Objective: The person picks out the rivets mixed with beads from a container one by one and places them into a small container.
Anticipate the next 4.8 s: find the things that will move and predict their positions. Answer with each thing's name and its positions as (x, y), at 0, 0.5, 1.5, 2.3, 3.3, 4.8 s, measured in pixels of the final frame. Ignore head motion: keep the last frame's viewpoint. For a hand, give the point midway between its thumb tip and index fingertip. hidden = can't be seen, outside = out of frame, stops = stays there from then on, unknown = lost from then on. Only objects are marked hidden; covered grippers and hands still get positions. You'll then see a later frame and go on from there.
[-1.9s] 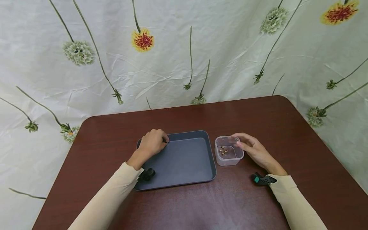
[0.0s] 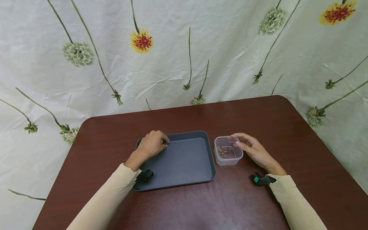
small brass rivet: (166, 144) (166, 146) (170, 147) (189, 143) (220, 146) hidden
left hand: (161, 144) (161, 145) (165, 146) (182, 143) (210, 144) (200, 141)

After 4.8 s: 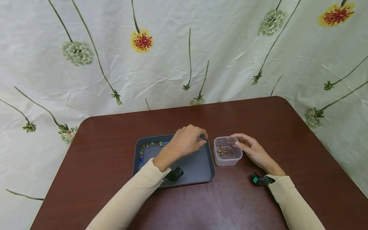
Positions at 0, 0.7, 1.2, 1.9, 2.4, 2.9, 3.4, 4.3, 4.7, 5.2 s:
left hand: (199, 141) (181, 140) (166, 140) (155, 144) (155, 145) (156, 144) (154, 146) (153, 146) (153, 145) (159, 143)

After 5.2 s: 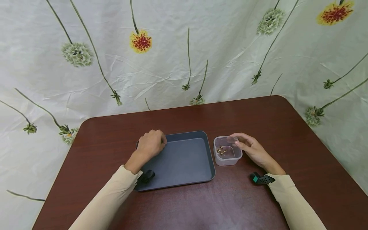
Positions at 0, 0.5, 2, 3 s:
small brass rivet: hidden (178, 142) (215, 143) (224, 149)
left hand: (159, 143) (172, 140) (209, 142) (217, 149)

